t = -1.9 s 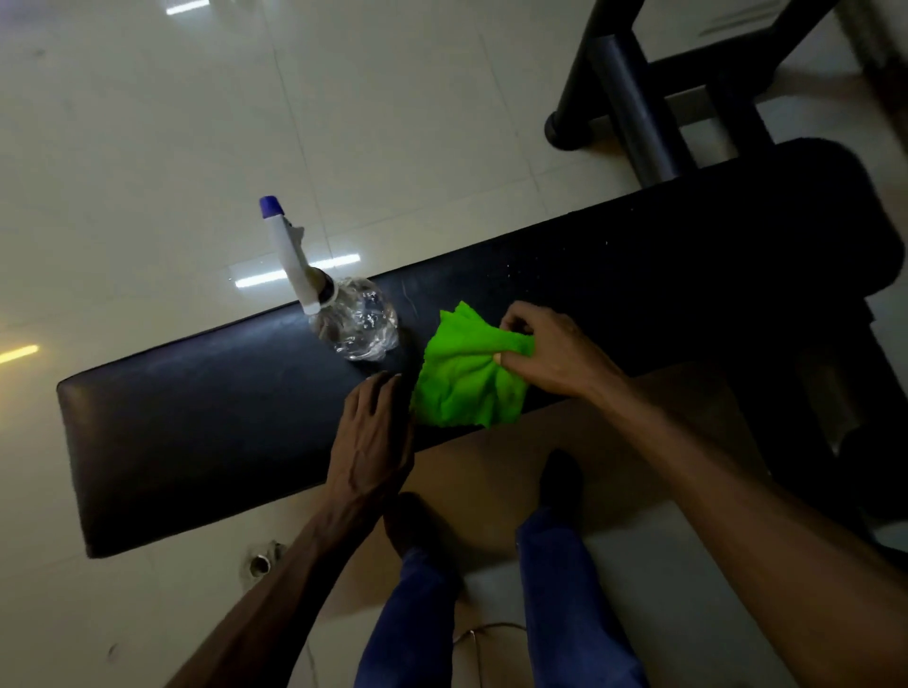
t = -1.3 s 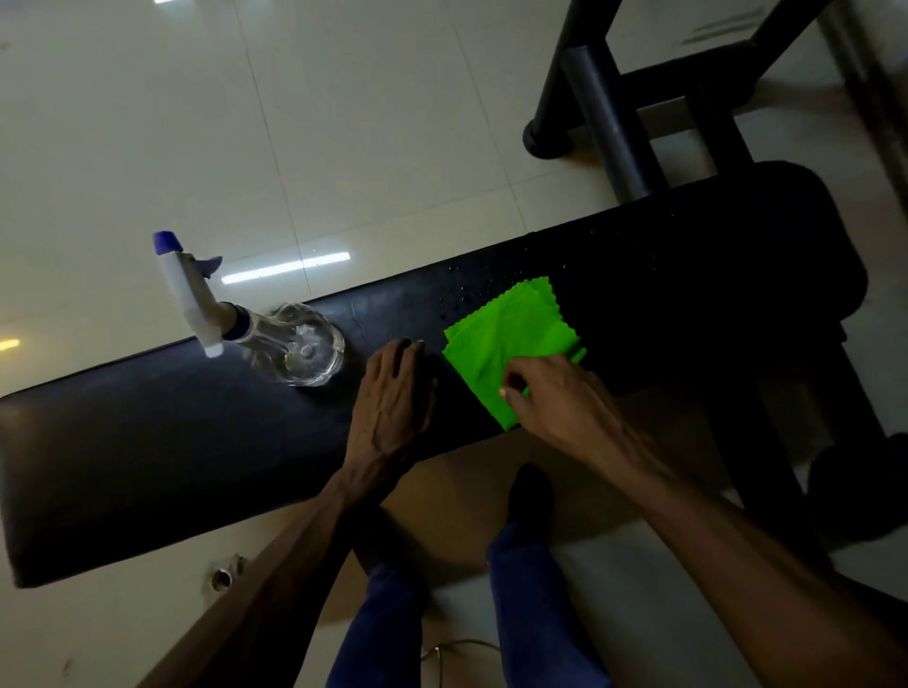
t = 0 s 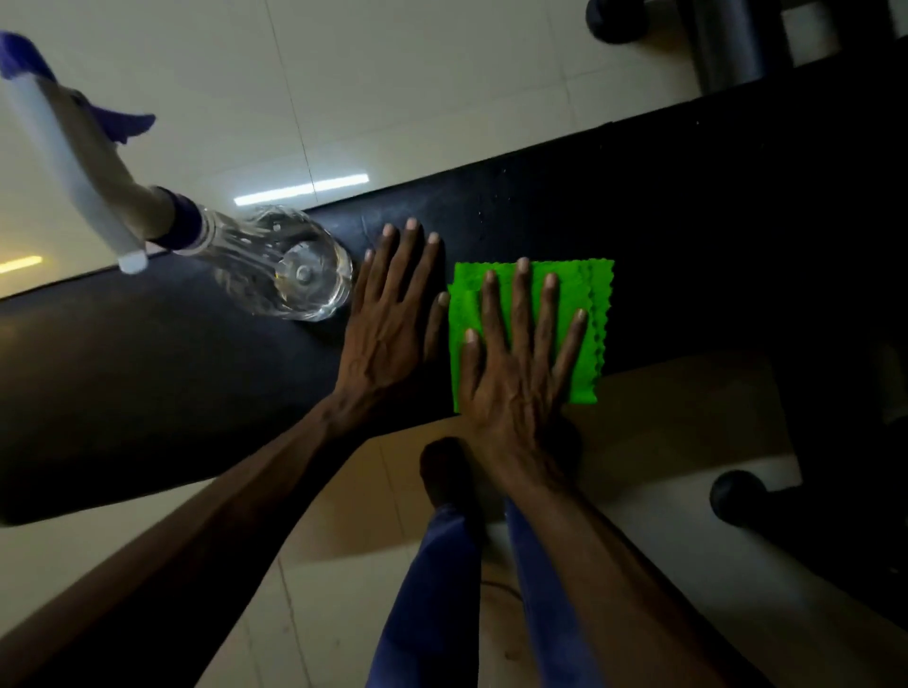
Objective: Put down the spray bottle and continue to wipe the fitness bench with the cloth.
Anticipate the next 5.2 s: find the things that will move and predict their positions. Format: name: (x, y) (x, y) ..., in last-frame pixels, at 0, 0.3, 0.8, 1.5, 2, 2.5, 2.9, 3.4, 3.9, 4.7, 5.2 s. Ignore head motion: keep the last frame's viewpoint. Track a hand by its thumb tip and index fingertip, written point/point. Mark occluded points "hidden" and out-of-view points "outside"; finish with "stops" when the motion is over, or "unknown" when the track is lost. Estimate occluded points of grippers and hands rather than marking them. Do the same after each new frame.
green cleaning cloth: (528, 333) (564, 298) (556, 216) (515, 237) (543, 192) (639, 171) (657, 143) (646, 141) (738, 116) outside outside
left hand: (438, 293)/(425, 239) (438, 292)/(425, 238) (440, 275)/(420, 222) (432, 284)/(408, 232) (452, 252)/(425, 204) (555, 201)/(518, 167) (558, 208)/(530, 164) (549, 198)/(525, 157) (603, 171)/(582, 124) (733, 123)/(700, 82) (786, 106)/(745, 73)
right hand: (476, 331)/(502, 277) (530, 278)/(566, 228) (510, 207)/(529, 152) (476, 257)/(461, 204) (505, 209)/(486, 163) (598, 192)/(579, 141) (605, 120)/(599, 136) (594, 119)/(587, 133) (684, 99)/(673, 103) (864, 104)/(839, 61) (877, 138)/(851, 92)

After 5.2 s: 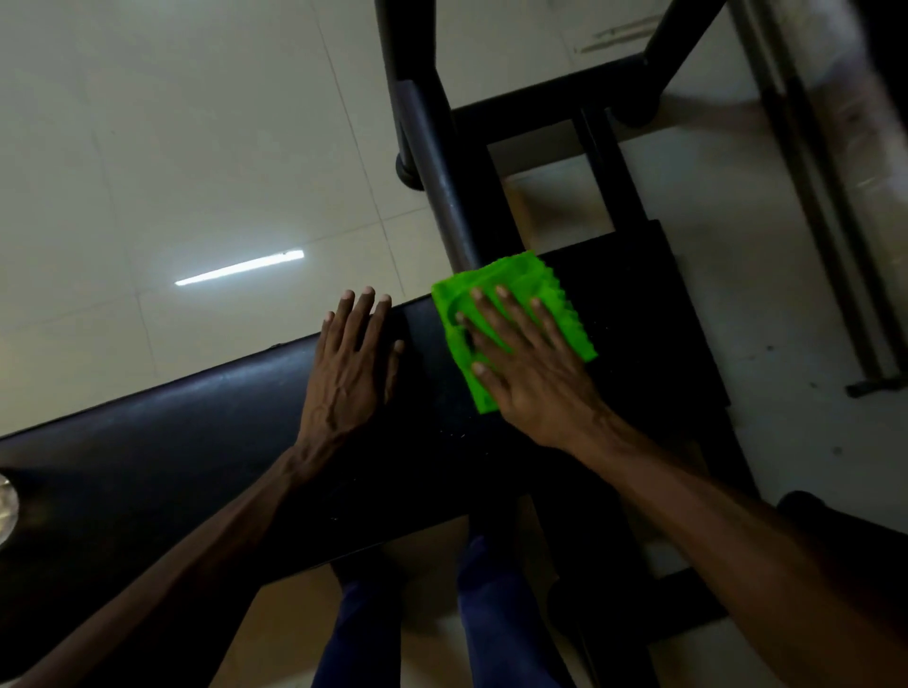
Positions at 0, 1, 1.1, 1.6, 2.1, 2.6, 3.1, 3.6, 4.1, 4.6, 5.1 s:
green cleaning cloth: (512, 328) (599, 330) (606, 332) (600, 303) (609, 319) (623, 320) (621, 326) (620, 390) (614, 410) (597, 417) (565, 430)
left hand: (395, 340)/(379, 301) (501, 327)/(486, 284) (511, 319)/(497, 276) (526, 319)/(515, 266) (524, 325)/(515, 273) (525, 325)/(515, 272) (518, 333)/(511, 283) (480, 379)/(476, 324) (480, 377)/(474, 323) (483, 381)/(474, 328) (458, 388)/(449, 336)
right hand: (478, 359)/(466, 315) (556, 362)/(550, 314) (569, 359)/(569, 312) (589, 302)/(598, 266) (608, 327)/(608, 302) (622, 317)/(635, 287) (608, 314)/(623, 281) (576, 393)/(580, 344) (574, 434)/(561, 382) (553, 444)/(539, 393) (520, 460)/(504, 410)

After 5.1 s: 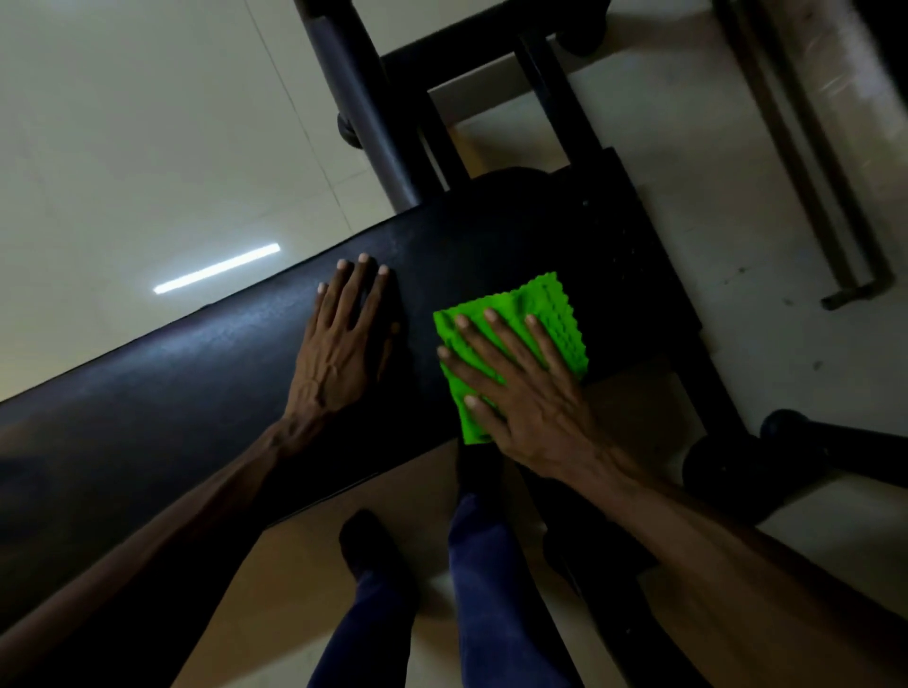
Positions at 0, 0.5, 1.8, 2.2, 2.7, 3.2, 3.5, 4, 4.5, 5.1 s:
green cleaning cloth: (511, 355) (508, 343) (418, 355) (416, 352) (378, 367) (368, 395) (288, 466) (236, 451) (227, 443) (220, 463)
left hand: (394, 323)/(381, 272) (388, 333)/(372, 282) (306, 370)/(288, 321) (279, 403)/(258, 354) (214, 408)/(190, 358) (182, 431)/(160, 382) (162, 461)/(140, 414) (125, 473)/(104, 425) (114, 485)/(90, 438) (198, 489)/(164, 486)
right hand: (469, 391)/(447, 342) (468, 332)/(522, 279) (372, 378)/(370, 319) (362, 346)/(378, 289) (326, 369)/(341, 310) (318, 392)/(327, 333) (257, 495)/(236, 445) (190, 469)/(191, 411) (175, 462)/(182, 400) (269, 441)/(261, 409)

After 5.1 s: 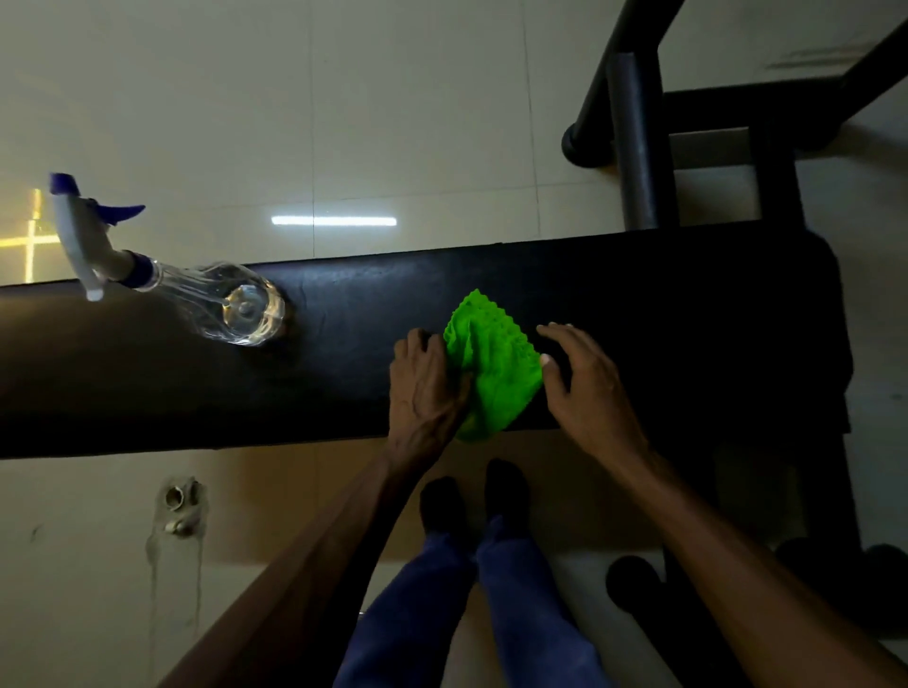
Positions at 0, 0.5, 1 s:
green cleaning cloth: (491, 363) (360, 404) (92, 383)
left hand: (468, 376)/(441, 364) (350, 407)/(332, 401) (73, 389)/(77, 374)
right hand: (550, 360)/(543, 334) (417, 341)/(419, 325) (173, 340)/(215, 248)

